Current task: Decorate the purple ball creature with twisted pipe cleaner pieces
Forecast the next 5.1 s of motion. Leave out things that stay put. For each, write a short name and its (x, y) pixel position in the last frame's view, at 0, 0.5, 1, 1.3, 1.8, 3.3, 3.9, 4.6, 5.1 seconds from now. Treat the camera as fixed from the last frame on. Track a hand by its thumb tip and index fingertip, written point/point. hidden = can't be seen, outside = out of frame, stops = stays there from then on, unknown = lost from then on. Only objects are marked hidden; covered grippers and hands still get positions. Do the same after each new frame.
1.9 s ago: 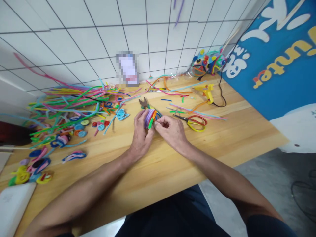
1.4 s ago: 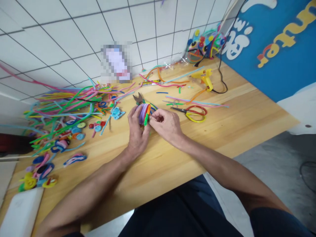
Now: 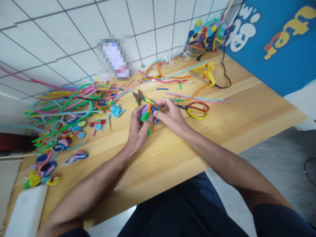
right hand: (155, 112)/(156, 106) (153, 113)/(154, 105) (154, 111)/(155, 106) (154, 111)/(155, 106) (156, 114)/(151, 115) (154, 113)/(154, 116) (154, 113)/(152, 116) (161, 111)/(153, 111) (160, 113)/(153, 112)

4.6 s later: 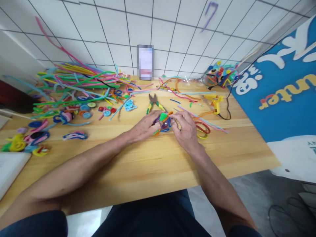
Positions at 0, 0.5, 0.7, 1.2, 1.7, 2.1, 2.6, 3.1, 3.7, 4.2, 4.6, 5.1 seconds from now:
short green pipe cleaner piece: (189, 116) (189, 116) (189, 116) (189, 116) (189, 116) (189, 116) (195, 109) (189, 118) (181, 129) stops
thin metal craft tool: (183, 112) (183, 112) (183, 112) (183, 112) (183, 112) (186, 110) (191, 108) (202, 108) (202, 109) (178, 126) stops
left hand: (162, 123)/(168, 117) (161, 121)/(167, 116) (161, 121)/(165, 122) (163, 121)/(166, 116) (163, 122)/(166, 116) (163, 121)/(167, 116) (163, 118)/(166, 115) (167, 118)/(168, 116) stops
right hand: (174, 120)/(167, 117) (172, 121)/(166, 118) (172, 121)/(167, 119) (179, 116)/(176, 118) (190, 113)/(189, 114) (181, 111)/(180, 111) (190, 109)/(189, 109) (201, 111)/(197, 106) (199, 109)/(196, 106) (179, 123)/(172, 121) stops

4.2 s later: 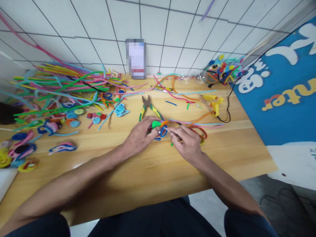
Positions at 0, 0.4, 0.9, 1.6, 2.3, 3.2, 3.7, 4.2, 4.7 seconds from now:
thin metal craft tool: (172, 133) (172, 132) (172, 132) (175, 132) (174, 132) (174, 131) (176, 131) (179, 124) hidden
left hand: (158, 128)/(162, 122) (159, 128)/(162, 123) (159, 128)/(162, 122) (157, 129)/(164, 125) (159, 128)/(163, 127) (158, 127)/(163, 128) (159, 127)/(162, 130) (159, 129)/(160, 131) (158, 129)/(160, 117)
right hand: (172, 132)/(165, 130) (171, 132)/(164, 129) (171, 131)/(164, 129) (172, 131)/(166, 128) (172, 130)/(166, 129) (172, 131)/(166, 129) (172, 131)/(167, 129) (177, 126)/(174, 120) (165, 133)/(162, 126)

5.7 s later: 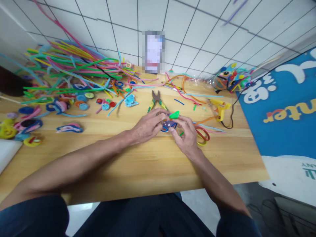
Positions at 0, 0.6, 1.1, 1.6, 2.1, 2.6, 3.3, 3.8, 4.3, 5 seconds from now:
left hand: (161, 122)/(169, 122) (163, 121)/(170, 121) (163, 121)/(170, 121) (164, 121)/(170, 120) (163, 120)/(170, 121) (164, 120)/(169, 121) (163, 121)/(171, 119) (162, 121)/(170, 121) (163, 125)/(171, 115) (167, 121)/(168, 117)
right hand: (171, 128)/(171, 121) (174, 127)/(174, 120) (176, 127)/(175, 121) (174, 128)/(172, 119) (174, 127)/(172, 119) (174, 127)/(172, 119) (175, 127)/(175, 120) (174, 128)/(174, 120) (174, 128)/(173, 120) (177, 127)/(178, 119)

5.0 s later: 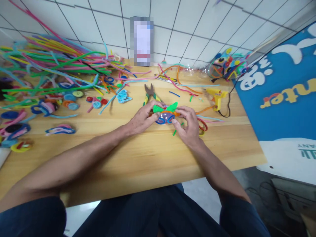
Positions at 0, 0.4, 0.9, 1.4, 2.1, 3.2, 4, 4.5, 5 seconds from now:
left hand: (162, 114)/(164, 110) (162, 115)/(166, 110) (162, 114)/(164, 110) (160, 116)/(165, 111) (162, 116)/(165, 110) (165, 118)/(166, 114) stops
right hand: (173, 120)/(173, 112) (174, 120)/(172, 115) (175, 120)/(175, 115) (175, 120)/(174, 116) (175, 119)/(174, 117) (172, 127)/(170, 116) (170, 129)/(168, 118) (169, 128)/(167, 118) (167, 129)/(165, 117)

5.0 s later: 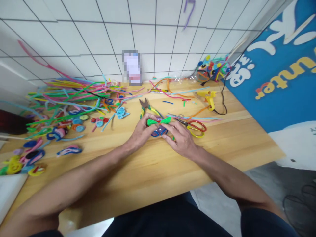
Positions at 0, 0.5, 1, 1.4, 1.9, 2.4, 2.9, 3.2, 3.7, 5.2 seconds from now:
yellow hot glue gun: (208, 97) (208, 97) (208, 97) (208, 97) (208, 97) (208, 95) (204, 83) (186, 106) (182, 111) (179, 113)
left hand: (160, 124)/(156, 121) (160, 128)/(157, 123) (160, 128)/(157, 123) (162, 131)/(158, 127) (163, 132)/(158, 128) (163, 134)/(159, 129) (162, 131)/(159, 127) stops
right hand: (164, 135)/(159, 124) (163, 135)/(159, 125) (164, 136)/(159, 127) (189, 114)/(186, 111) (195, 108)/(195, 108) (204, 101)/(209, 99) (191, 99)/(199, 94) (179, 116)/(188, 111) (179, 117)/(180, 108) (182, 116)/(180, 110)

